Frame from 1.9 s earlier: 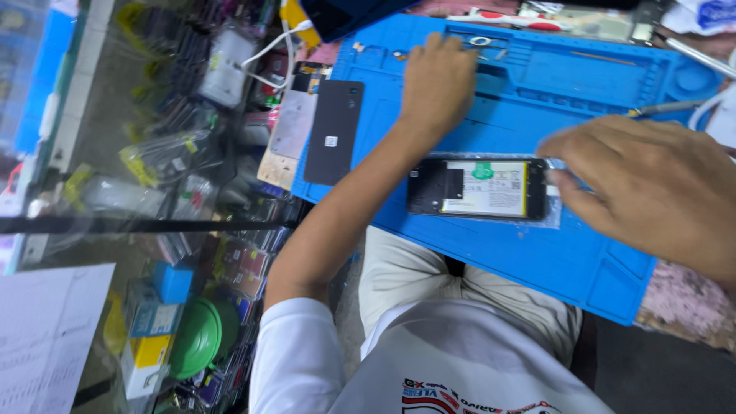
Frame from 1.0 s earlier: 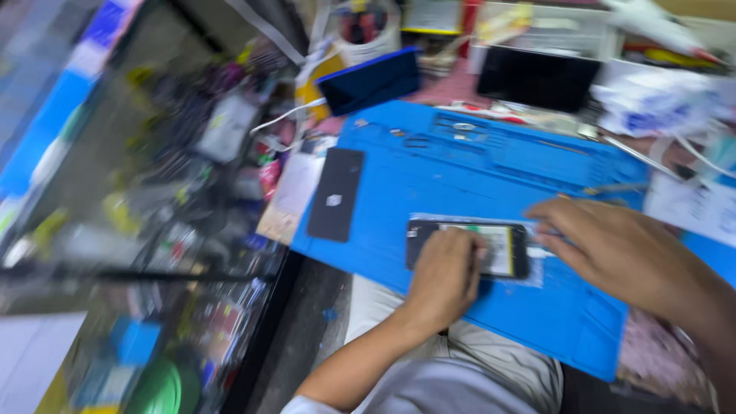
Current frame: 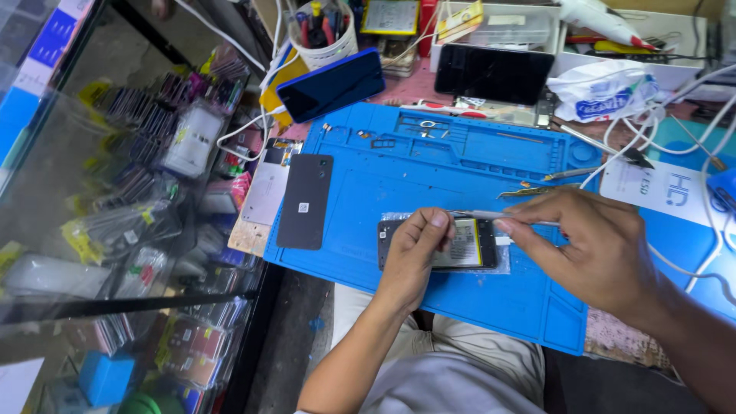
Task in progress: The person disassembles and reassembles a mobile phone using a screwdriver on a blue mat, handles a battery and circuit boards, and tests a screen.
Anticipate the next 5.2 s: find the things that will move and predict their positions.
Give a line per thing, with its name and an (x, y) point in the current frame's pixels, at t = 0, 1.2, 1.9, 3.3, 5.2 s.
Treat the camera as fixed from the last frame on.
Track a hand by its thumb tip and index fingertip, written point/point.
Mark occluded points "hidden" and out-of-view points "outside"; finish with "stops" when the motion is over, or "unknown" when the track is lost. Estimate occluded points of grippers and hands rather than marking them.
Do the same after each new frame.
silver precision screwdriver with red cap: (497, 216) (498, 222) (515, 241) (496, 218) (482, 186)
left hand: (440, 217)/(451, 227) (438, 221)/(444, 227) (471, 276)/(489, 249) (425, 151)/(419, 150) (434, 192)/(448, 191)
right hand: (508, 228)/(527, 217) (502, 234)/(520, 223) (506, 245)/(522, 235) (491, 236)/(489, 199) (492, 204)/(513, 190)

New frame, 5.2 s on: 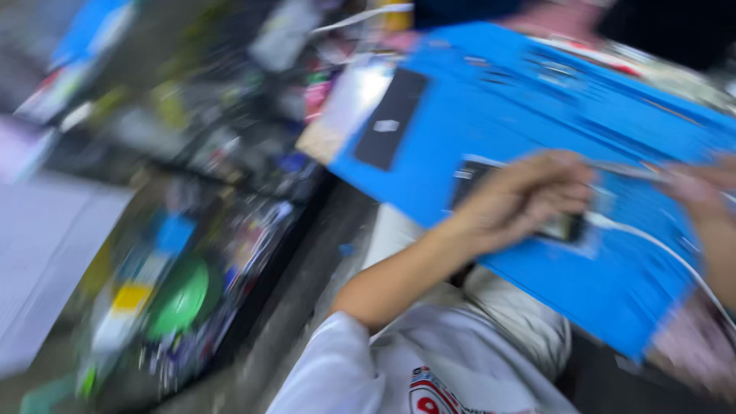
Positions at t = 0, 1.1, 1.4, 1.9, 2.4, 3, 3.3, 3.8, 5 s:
silver precision screwdriver with red cap: (650, 175) (614, 260) (606, 262) (626, 244) (627, 237) (618, 252) (623, 239) (626, 244) hidden
opened black phone with exposed battery: (520, 202) (527, 219) (531, 218) (541, 212) (549, 214) (549, 214) (549, 214) (571, 207) (437, 223)
left hand: (559, 162)/(576, 165) (560, 277)/(586, 264) (558, 274)/(585, 259) (560, 255)/(561, 193) (536, 117)/(537, 112) (561, 124)/(570, 120) (561, 120)/(565, 114) (570, 225)/(572, 208) (599, 187)/(607, 193)
right hand: (651, 202)/(699, 194) (618, 270)/(647, 275) (617, 282)/(638, 283) (615, 265)/(627, 238) (616, 259)/(633, 236) (622, 276)/(627, 244) (623, 264)/(633, 244) (622, 264)/(649, 248) unknown

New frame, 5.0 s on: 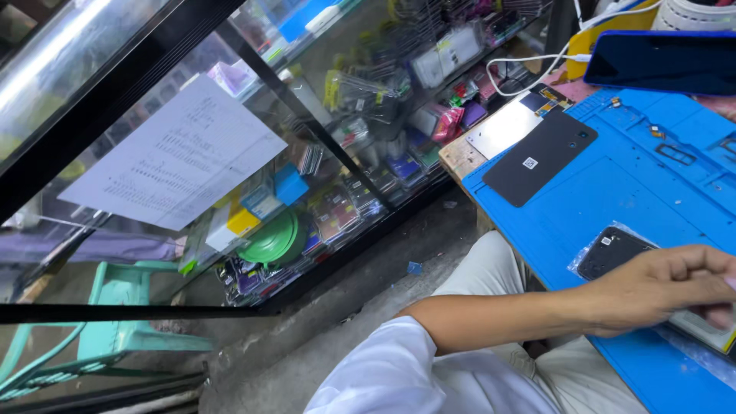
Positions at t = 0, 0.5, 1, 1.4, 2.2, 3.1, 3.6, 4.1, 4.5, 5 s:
opened black phone with exposed battery: (667, 293) (667, 293) (667, 293) (677, 314) (635, 303) (650, 305) stops

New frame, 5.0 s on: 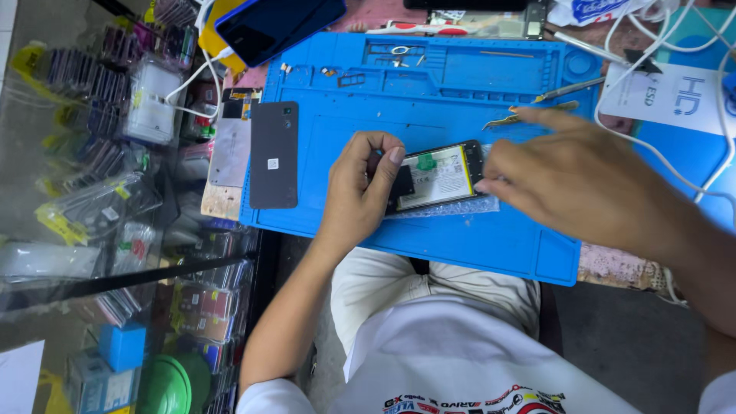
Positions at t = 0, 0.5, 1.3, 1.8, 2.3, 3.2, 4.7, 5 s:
silver precision screwdriver with red cap: hidden (384, 129) (399, 130) (383, 137) (381, 135) (422, 115) (432, 123) (423, 119)
opened black phone with exposed battery: (428, 177) (428, 177) (429, 173) (429, 170) (429, 169) (464, 160) (463, 168) (463, 168)
left hand: (400, 151)/(398, 148) (315, 138)/(328, 136) (381, 168)/(385, 154) (376, 176)/(385, 151) (377, 179)/(387, 152) (430, 209)/(382, 114) (371, 113)/(371, 112) (395, 169)/(389, 162)
right hand: (482, 191)/(502, 178) (370, 135)/(400, 122) (394, 140)/(401, 114) (380, 145)/(389, 128) (377, 147)/(383, 127) (416, 134)/(417, 104) (419, 133)/(424, 99) (416, 131)/(426, 98)

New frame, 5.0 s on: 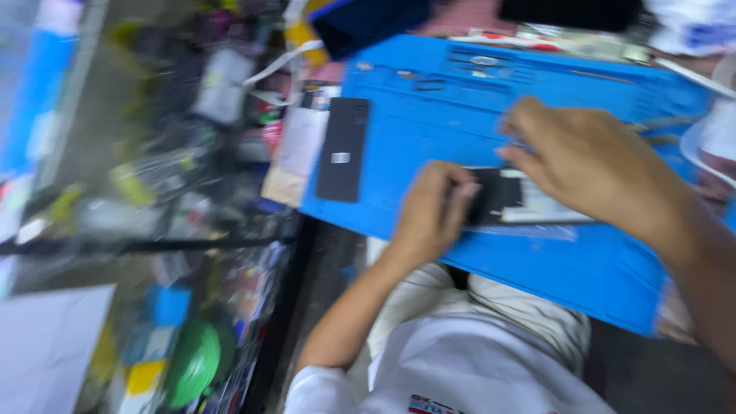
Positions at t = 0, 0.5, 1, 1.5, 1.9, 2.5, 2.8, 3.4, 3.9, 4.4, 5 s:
silver precision screwdriver with red cap: (517, 143) (532, 149) (537, 120) (548, 142) (569, 153) (503, 178) hidden hidden hidden hidden hidden
left hand: (475, 186)/(470, 178) (503, 216)/(501, 204) (453, 142)/(466, 141) (462, 152)/(470, 163) (471, 172)/(476, 175) (480, 221)/(499, 198) (483, 221)/(500, 198) (487, 215)/(479, 163) (469, 104)/(475, 88) (488, 88)/(487, 82) (461, 129)/(467, 141)
right hand: (507, 152)/(525, 123) (513, 149)/(535, 128) (518, 117)/(558, 109) (530, 140)/(567, 131) (542, 164)/(568, 143) (500, 183)/(517, 167) (495, 186)/(515, 169) (516, 193)/(517, 160) (515, 187)/(512, 139) (511, 186)/(512, 151) (529, 184)/(530, 168)

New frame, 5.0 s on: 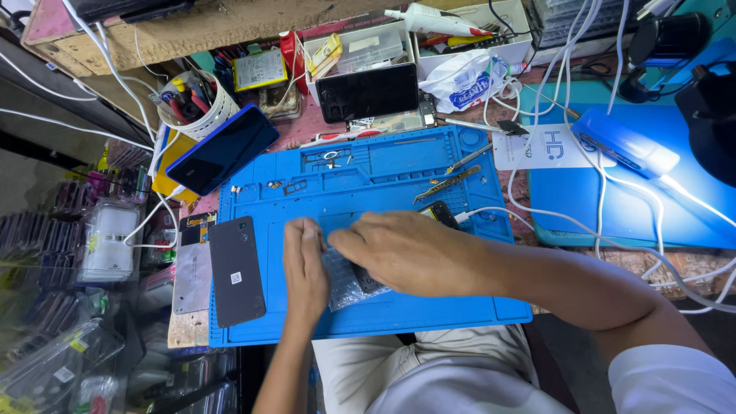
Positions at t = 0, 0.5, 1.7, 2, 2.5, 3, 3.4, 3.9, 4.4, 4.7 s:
silver precision screwdriver with red cap: hidden hidden (336, 259) (332, 259) (338, 268) (363, 277) hidden hidden hidden hidden
opened black phone with exposed battery: (403, 246) (403, 246) (403, 246) (403, 246) (403, 246) (387, 254) (386, 250) (390, 256) stops
left hand: (308, 228)/(318, 235) (315, 260)/(333, 269) (289, 272)/(297, 271) (282, 275)/(291, 276) (316, 279)/(323, 278) (363, 308)/(369, 282) (361, 307)/(366, 280) (331, 278)/(320, 252) (327, 192)/(323, 184) (326, 187)/(321, 186)
right hand: (369, 255)/(363, 243) (356, 261)/(361, 244) (333, 267)/(345, 246) (326, 269)/(337, 249) (344, 280)/(346, 255) (361, 288)/(368, 265) (361, 298)/(366, 278) (371, 301)/(359, 278) (372, 300)/(362, 282) (366, 299)/(363, 282)

